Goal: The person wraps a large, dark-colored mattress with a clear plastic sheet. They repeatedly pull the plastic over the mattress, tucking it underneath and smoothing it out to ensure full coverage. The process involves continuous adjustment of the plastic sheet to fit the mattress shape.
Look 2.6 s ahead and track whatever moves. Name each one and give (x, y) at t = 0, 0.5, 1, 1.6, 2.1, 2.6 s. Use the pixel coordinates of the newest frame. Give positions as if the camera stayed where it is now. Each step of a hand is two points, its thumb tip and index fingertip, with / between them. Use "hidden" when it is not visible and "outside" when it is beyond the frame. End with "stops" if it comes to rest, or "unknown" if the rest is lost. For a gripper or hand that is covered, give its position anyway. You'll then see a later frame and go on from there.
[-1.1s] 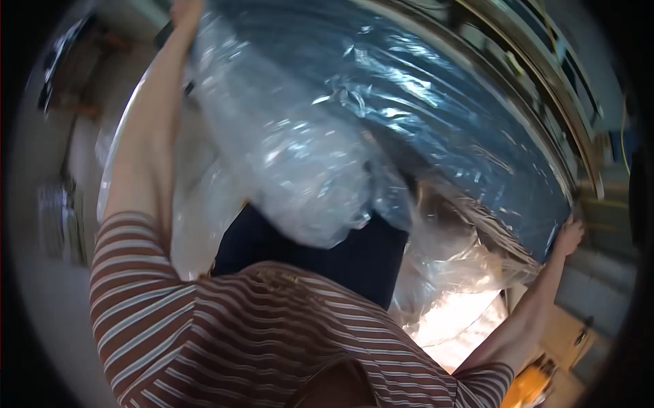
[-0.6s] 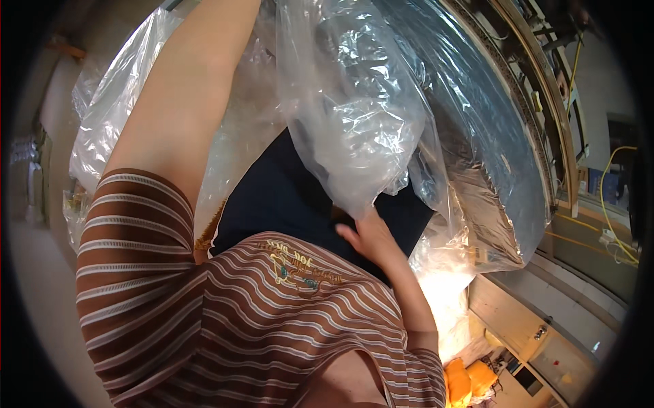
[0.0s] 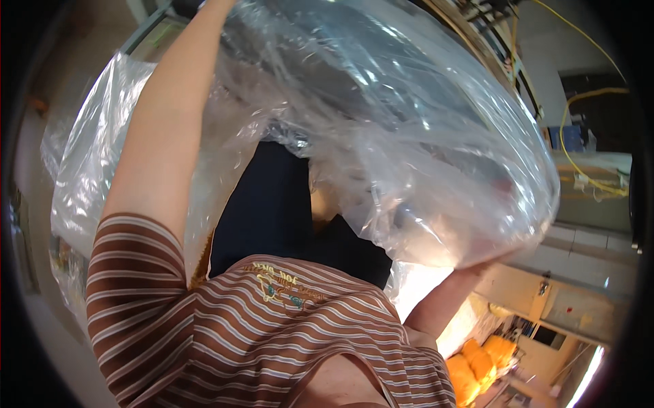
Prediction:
clear plastic sheet: (383, 138) (416, 184) (410, 196) (393, 190) (417, 181) (404, 173)
right hand: (494, 229)/(490, 207) (514, 284)/(512, 271) (508, 259)/(507, 252) (443, 296)/(459, 280) (532, 234)/(531, 230) (515, 210)/(523, 209)

